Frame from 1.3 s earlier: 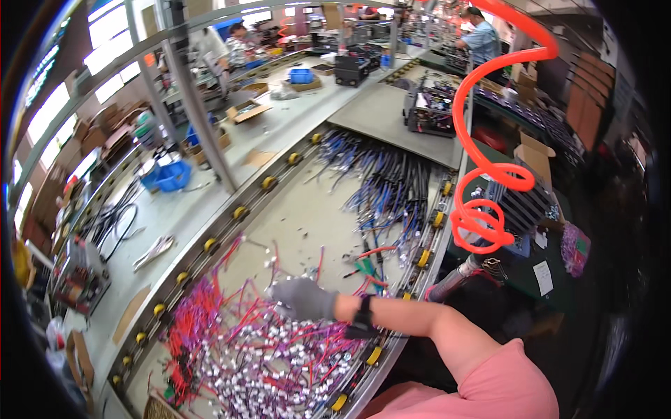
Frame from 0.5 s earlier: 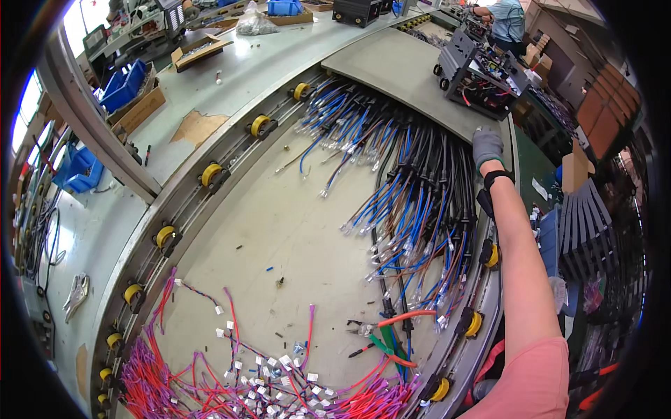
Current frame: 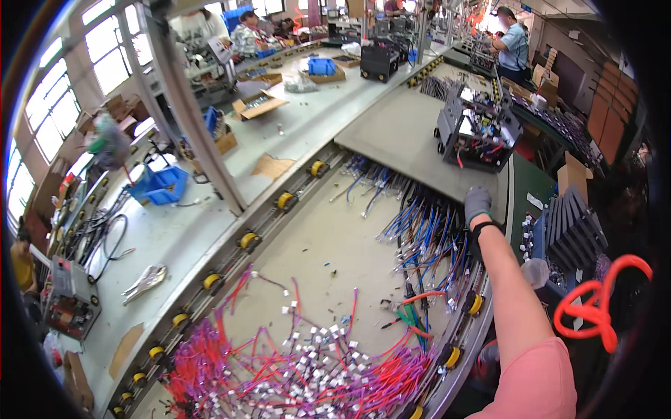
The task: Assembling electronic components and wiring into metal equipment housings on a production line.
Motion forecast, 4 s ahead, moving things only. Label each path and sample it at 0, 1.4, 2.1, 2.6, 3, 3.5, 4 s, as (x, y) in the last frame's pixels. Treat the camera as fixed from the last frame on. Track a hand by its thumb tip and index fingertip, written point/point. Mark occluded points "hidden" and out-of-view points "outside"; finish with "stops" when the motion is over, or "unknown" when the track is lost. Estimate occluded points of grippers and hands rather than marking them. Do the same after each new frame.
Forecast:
gray conveyor pallet: (425, 141) outside stops
metal housing with purple circuit board: (479, 136) outside outside outside outside outside outside
metal housing with purple circuit board: (477, 100) outside (388, 388) stops
green and red handled cutters: (408, 317) (408, 317) (408, 317) (452, 311) outside outside outside
right hand: (472, 194)/(474, 192) (319, 397)/(329, 360) (411, 323)/(410, 279) (457, 323)/(439, 301) outside outside outside

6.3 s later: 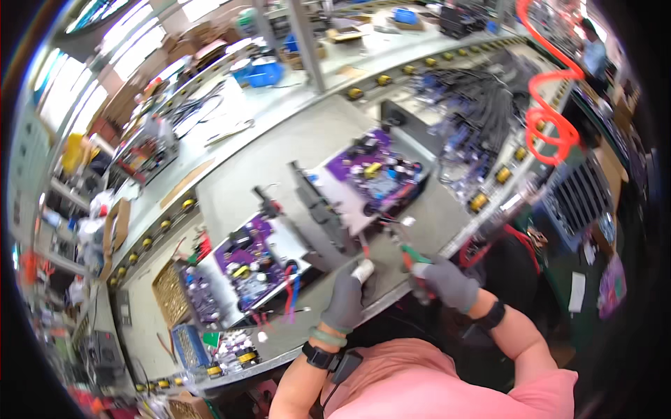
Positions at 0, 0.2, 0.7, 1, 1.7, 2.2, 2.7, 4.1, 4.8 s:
metal housing with purple circuit board: (250, 268) (250, 268) (250, 268) (275, 256) (256, 266) stops
green and red handled cutters: (410, 258) (435, 248) hidden hidden hidden hidden hidden hidden hidden
left hand: (364, 264)/(368, 282) (330, 327)/(327, 335) (275, 329)/(257, 314) (285, 308)/(268, 300) (229, 343)/(208, 305) (236, 253)/(227, 237) (236, 250)/(234, 243) (229, 256)/(226, 248) (276, 259)/(267, 259)
right hand: (412, 268)/(405, 271) (440, 264)/(440, 256) (448, 170)/(455, 155) (448, 171)/(437, 161) (272, 205)/(260, 204) (264, 212)/(254, 211) (258, 207)/(248, 205) (276, 241)/(255, 235) (288, 247)/(291, 245)

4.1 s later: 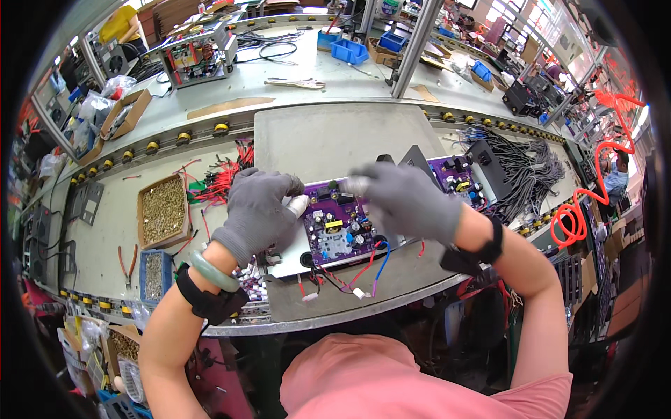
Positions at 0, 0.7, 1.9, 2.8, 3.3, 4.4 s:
left hand: (301, 200)/(298, 191) (371, 224)/(363, 220) (299, 216)/(298, 203) (302, 215)/(300, 206) (294, 216)/(289, 201) (303, 189)/(290, 169)
right hand: (369, 207)/(352, 192) (379, 217)/(381, 217) (370, 221)/(373, 218) (368, 216)/(372, 213) (372, 278)/(369, 273) (367, 198)/(379, 198)

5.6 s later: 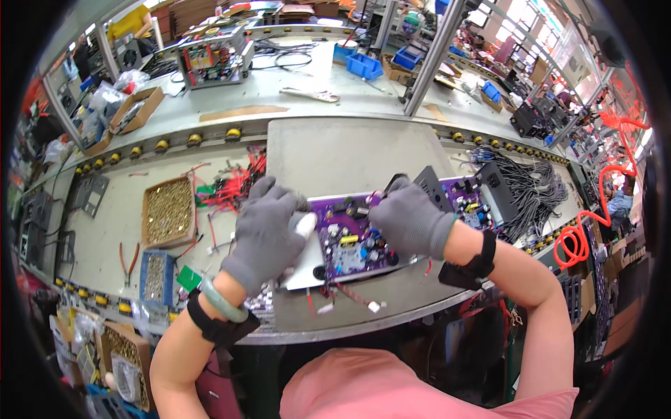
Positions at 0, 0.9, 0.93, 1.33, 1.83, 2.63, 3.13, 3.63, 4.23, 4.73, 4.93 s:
left hand: (307, 220)/(303, 208) (339, 305)/(348, 302) (337, 309)/(345, 306) (284, 232)/(274, 227) (294, 205)/(289, 211) (289, 210)/(291, 203) (297, 234)/(304, 215) (281, 248)/(285, 226) (277, 253)/(275, 232) (273, 238)/(252, 200) (291, 229)/(289, 213)
right hand: (388, 224)/(388, 224) (326, 308)/(325, 290) (316, 301)/(315, 283) (313, 286)/(317, 278) (308, 265)/(308, 260) (298, 230)/(294, 230) (300, 236)/(301, 238) (299, 228)/(302, 227) (295, 231)/(301, 234) (298, 225)/(301, 226) (294, 237)/(293, 232)

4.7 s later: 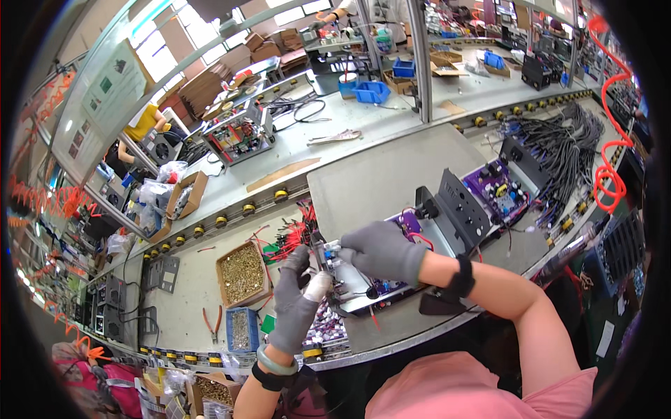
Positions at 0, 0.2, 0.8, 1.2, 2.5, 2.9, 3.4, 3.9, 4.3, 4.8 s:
thin wire with white connectors: hidden hidden hidden hidden hidden hidden (333, 224) (361, 232) (363, 231) (369, 228)
left hand: (326, 274)/(304, 248) (335, 264)/(330, 251) (344, 289)/(326, 259) (346, 289)/(325, 259) (292, 279)/(286, 275) (277, 262)/(275, 260) (321, 243)/(320, 245) (369, 247)/(366, 244) stops
right hand: (346, 258)/(350, 258) (340, 269)/(340, 265) (344, 260)/(344, 257) (345, 263)/(347, 263) (404, 261)/(392, 253) (377, 256)/(373, 244) (423, 234)/(412, 224) (430, 230)/(425, 224) stops

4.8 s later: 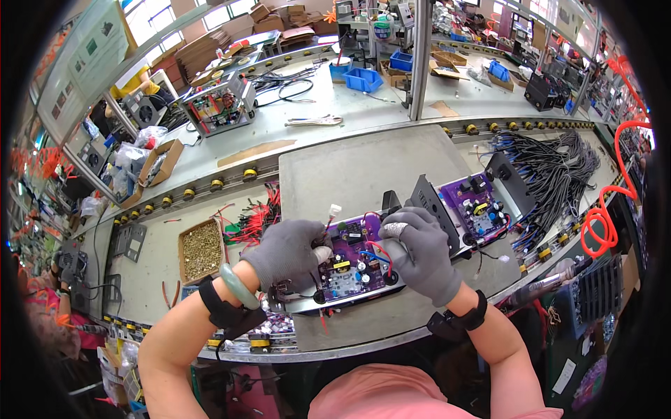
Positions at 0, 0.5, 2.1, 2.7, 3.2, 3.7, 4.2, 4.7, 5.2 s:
thin wire with white connectors: (328, 226) (321, 216) hidden hidden (294, 239) (294, 239) (294, 239) (294, 239) hidden
pair of red wires with black tips: hidden hidden hidden hidden hidden hidden hidden (233, 280) (350, 217)
left hand: (327, 251)/(318, 244) (313, 247)/(325, 195) (292, 272)/(282, 256) (292, 270)/(278, 247) (236, 262)/(243, 245) (256, 291)/(254, 285) (235, 284)/(235, 281) (239, 296)/(239, 297) (328, 255)/(333, 245)
right hand: (390, 242)/(386, 231) (373, 239)/(372, 230) (301, 241)/(308, 242) (302, 242)/(306, 241) (331, 238)/(323, 225) (394, 240)/(387, 234) (391, 239)/(386, 234) (388, 240)/(385, 235) (354, 248)/(348, 231)

